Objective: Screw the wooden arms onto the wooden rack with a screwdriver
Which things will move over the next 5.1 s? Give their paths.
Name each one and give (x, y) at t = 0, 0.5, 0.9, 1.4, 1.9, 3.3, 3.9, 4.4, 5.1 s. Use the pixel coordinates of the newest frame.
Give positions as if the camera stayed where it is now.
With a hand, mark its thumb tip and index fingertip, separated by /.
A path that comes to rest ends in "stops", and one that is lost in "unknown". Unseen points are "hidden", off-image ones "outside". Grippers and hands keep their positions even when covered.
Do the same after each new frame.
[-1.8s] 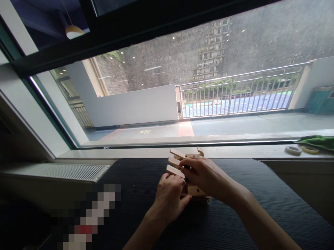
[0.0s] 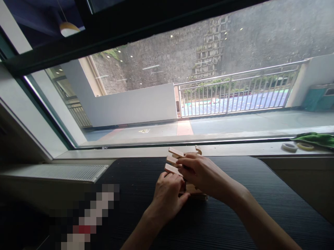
left hand: (188, 193)/(185, 188) (188, 192)/(186, 188) (188, 193)/(187, 186) (188, 193)/(186, 189) (188, 192)/(186, 187) (188, 193)/(187, 186) (178, 194)/(180, 184) (186, 198)/(188, 186) (187, 199)/(189, 183)
right hand: (181, 166)/(176, 169) (181, 165)/(177, 169) (179, 167)/(175, 171) (182, 166)/(174, 168) (181, 168)/(178, 173) (177, 169)/(177, 172) (175, 170)/(181, 175) (183, 167)/(177, 167) (184, 165)/(183, 165)

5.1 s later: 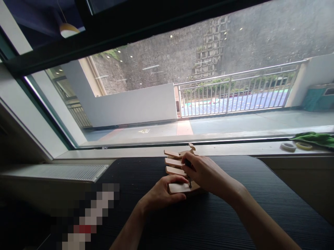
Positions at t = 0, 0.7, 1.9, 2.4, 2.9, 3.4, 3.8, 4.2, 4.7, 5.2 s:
left hand: (186, 198)/(188, 182) (185, 191)/(185, 184) (184, 190)/(183, 184) (183, 189)/(183, 188) (185, 187)/(190, 189) stops
right hand: (183, 165)/(182, 164) (186, 166)/(186, 169) (184, 164)/(185, 168) (185, 165)/(181, 166) (184, 164)/(177, 162) (183, 165)/(177, 160) (184, 163)/(179, 161) (183, 165)/(177, 165) (183, 165)/(177, 164) (188, 161)/(181, 159)

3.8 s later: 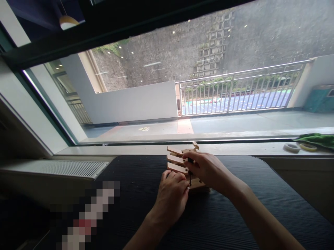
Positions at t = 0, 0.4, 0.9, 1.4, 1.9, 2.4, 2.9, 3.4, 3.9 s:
left hand: (187, 188)/(191, 190) (187, 187)/(191, 189) (187, 187)/(191, 188) (187, 186)/(190, 189) (187, 187)/(190, 188) (187, 187)/(190, 188) (187, 187)/(190, 188) (186, 187)/(190, 189) (174, 187)/(177, 176)
right hand: (186, 162)/(181, 160) (185, 164)/(179, 164) (186, 165)/(179, 163) (191, 161)/(184, 158) (189, 162)/(181, 159) (186, 164)/(183, 166) (185, 166)/(180, 164) (185, 166)/(184, 165) (188, 160)/(187, 161)

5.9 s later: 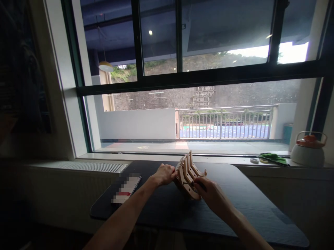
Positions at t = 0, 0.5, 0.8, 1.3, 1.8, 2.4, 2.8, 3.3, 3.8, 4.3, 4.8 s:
wooden rack with curved arms: (188, 176) (196, 186) (197, 186) stops
small black-handled screwdriver: (195, 184) (197, 202) (194, 204) (200, 212) (200, 211) (201, 213) (197, 207) hidden hidden hidden hidden
left hand: (177, 173)/(174, 178) (183, 195)/(183, 176) (192, 198)/(184, 181) (190, 196)/(183, 183) (190, 198)/(184, 186) (188, 201)/(187, 189) (190, 198)/(187, 190) (190, 196)/(186, 192) (190, 196)/(185, 190) stops
right hand: (195, 183)/(192, 184) (201, 207)/(194, 200) (198, 209)/(191, 198) (204, 218)/(197, 215) (206, 219)/(199, 213) (206, 219)/(199, 214) (200, 208)/(192, 202) (199, 207)/(190, 202) (198, 205)/(191, 203) (196, 207)/(189, 200) (198, 198)/(198, 199)

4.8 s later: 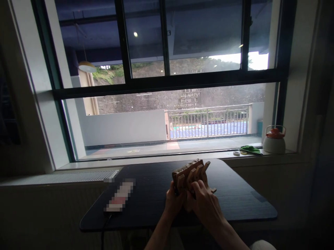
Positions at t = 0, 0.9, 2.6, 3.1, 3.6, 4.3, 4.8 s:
right hand: (192, 191)/(191, 192) (198, 207)/(192, 198) (195, 207)/(190, 197) (195, 207)/(190, 197) (196, 206)/(192, 197) (194, 205)/(189, 197) (196, 203)/(191, 197)

